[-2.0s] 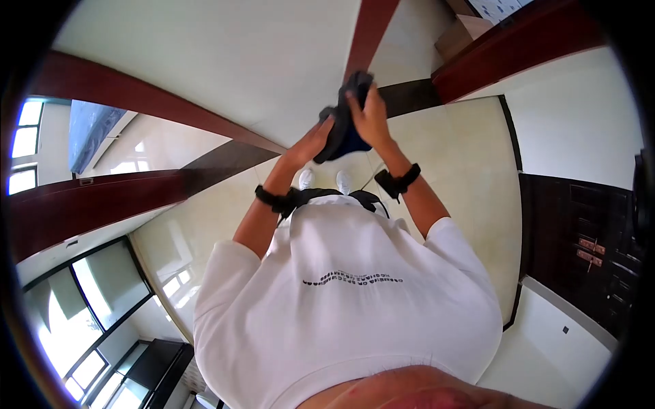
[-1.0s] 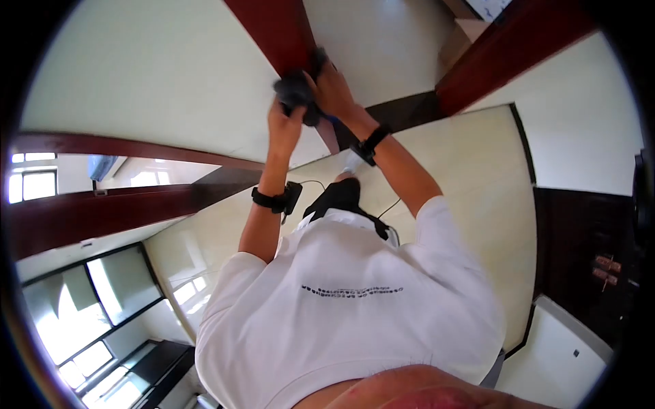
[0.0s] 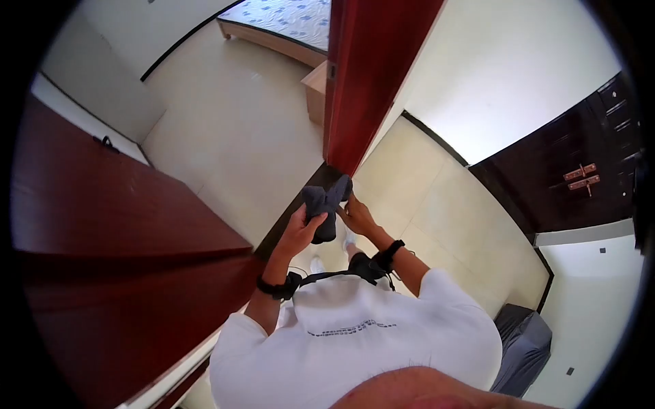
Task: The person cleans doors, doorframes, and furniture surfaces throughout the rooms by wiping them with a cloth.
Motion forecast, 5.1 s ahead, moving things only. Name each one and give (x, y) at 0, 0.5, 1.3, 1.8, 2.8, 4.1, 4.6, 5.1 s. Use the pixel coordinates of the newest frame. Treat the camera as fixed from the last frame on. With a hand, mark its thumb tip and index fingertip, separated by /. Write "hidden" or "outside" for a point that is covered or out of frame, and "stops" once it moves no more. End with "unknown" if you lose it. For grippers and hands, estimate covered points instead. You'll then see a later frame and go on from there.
blue and gray cleaning cloth: (324, 204) (360, 71) (359, 67) (380, 51) (358, 45) (332, 60) (337, 11) (325, 38)
left hand: (321, 204)/(322, 199) (351, 60)/(352, 57) (355, 67)/(357, 61) (367, 58)/(375, 49) (360, 43)/(362, 39) (329, 63)/(328, 51) outside (324, 25)/(322, 22)
right hand: (334, 200)/(344, 181) (376, 92)/(383, 74) (368, 93)/(373, 78) (365, 64)/(379, 53) (358, 72)/(370, 57) (340, 78)/(351, 62) (349, 26)/(355, 11) (332, 59)/(344, 45)

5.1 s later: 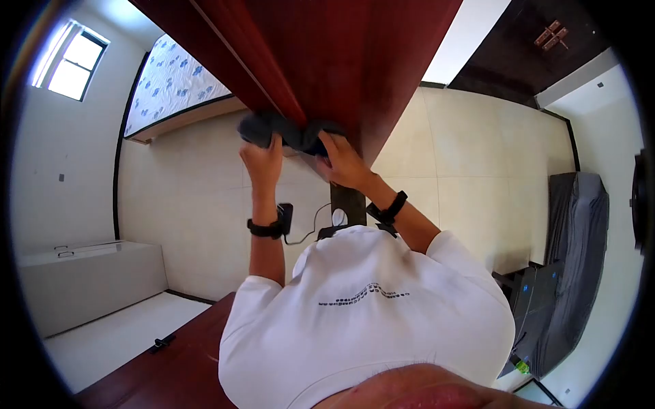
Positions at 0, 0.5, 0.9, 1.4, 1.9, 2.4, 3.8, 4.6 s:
blue and gray cleaning cloth: (290, 134) (306, 122) (302, 98) (324, 104) (215, 157) (152, 180) (86, 158) (72, 150)
left hand: (274, 118)/(266, 114) (311, 128)/(310, 113) (318, 113)/(318, 89) (332, 101)/(333, 89) (208, 151)/(187, 140) (141, 190)/(149, 186) (81, 164)/(85, 163) (70, 151)/(74, 149)
right hand: (319, 151)/(318, 124) (336, 142)/(335, 119) (347, 139)/(345, 114) (336, 131)/(342, 100) (228, 168)/(221, 154) (156, 163)/(151, 158) (86, 145)/(90, 142) (70, 141)/(70, 139)

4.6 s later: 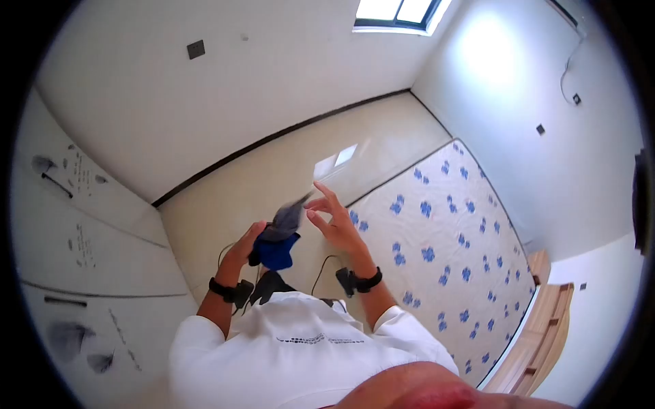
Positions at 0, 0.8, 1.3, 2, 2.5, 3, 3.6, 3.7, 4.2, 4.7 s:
blue and gray cleaning cloth: (279, 235) (359, 82) (427, 54) (480, 73) (506, 83) (518, 73) (524, 64) stops
left hand: (269, 222)/(281, 228) (345, 75)/(350, 75) (422, 48)/(429, 57) (476, 70)/(482, 66) (502, 76)/(508, 73) (518, 73)/(520, 70) (524, 66)/(525, 60) (525, 65)/(526, 60) (523, 69)/(526, 65) (525, 70)/(528, 66)
right hand: (310, 215)/(310, 193) (357, 89)/(367, 80) (428, 61)/(433, 51) (484, 79)/(484, 79) (501, 87)/(503, 87) (550, 90)/(551, 90) (571, 74)/(576, 80) stops

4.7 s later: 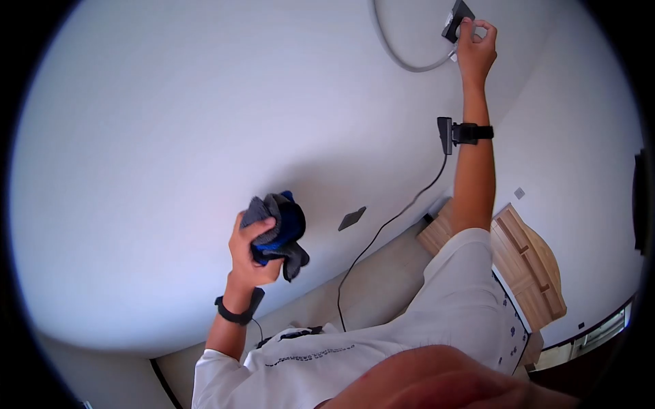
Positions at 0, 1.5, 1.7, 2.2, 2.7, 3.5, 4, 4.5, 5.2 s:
blue and gray cleaning cloth: (276, 231) (245, 371) outside hidden hidden hidden hidden hidden hidden
left hand: (281, 250)/(272, 225) (246, 380)/(253, 364) outside unknown
right hand: (464, 20)/(474, 24) (234, 387)/(252, 377) outside unknown

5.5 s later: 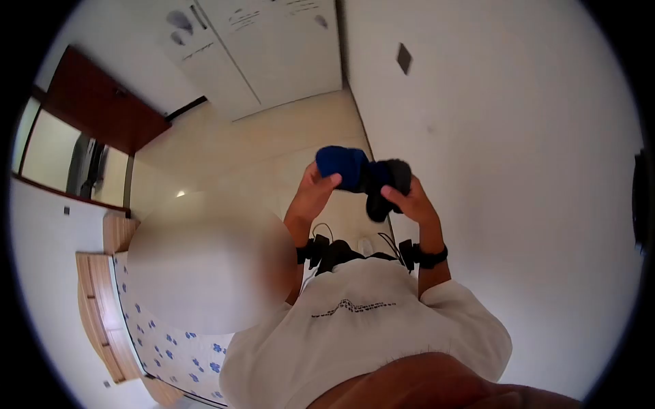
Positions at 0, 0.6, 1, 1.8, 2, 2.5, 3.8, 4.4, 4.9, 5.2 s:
blue and gray cleaning cloth: (363, 178) (257, 84) (256, 39) outside outside (188, 21) (150, 44) (127, 78) (119, 76) (107, 67)
left hand: (334, 168)/(342, 153) (253, 69)/(252, 78) (209, 40)/(217, 37) (165, 2)/(162, 3) (153, 11)/(154, 10) (167, 27)/(172, 26) (148, 52)/(149, 50) (131, 81)/(126, 80) (117, 81)/(113, 79) (107, 71)/(104, 68)
right hand: (378, 197)/(377, 179) (260, 83)/(268, 64) (264, 20)/(261, 25) (222, 5)/outside (210, 2)/outside (186, 31)/(185, 20) (146, 49)/(150, 38) (125, 79)/(123, 77) (118, 75)/(118, 74) (109, 66)/(109, 64)

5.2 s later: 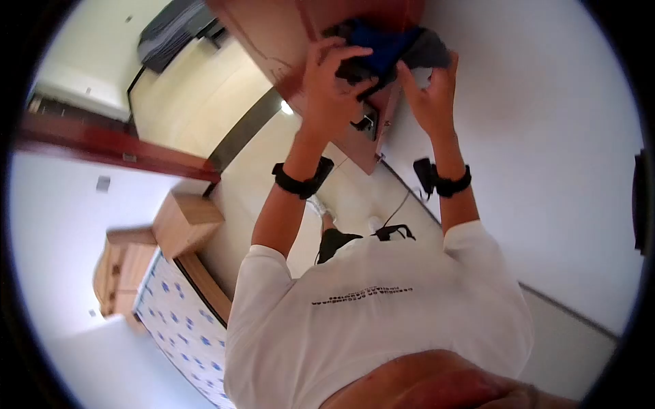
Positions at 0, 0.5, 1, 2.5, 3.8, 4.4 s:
blue and gray cleaning cloth: (384, 53) (376, 124) (352, 122) (278, 101) (218, 24) (196, 19)
left hand: (360, 75)/(359, 46) (348, 131)/(360, 102) (337, 125)/(343, 107) (266, 75)/(271, 66) (192, 31)/(203, 21) (182, 33)/(187, 12)
right hand: (394, 59)/(405, 49) (392, 114)/(401, 110) (362, 129)/(373, 134) (269, 132)/(290, 129) (217, 39)/(225, 26) (210, 24)/(203, 12)

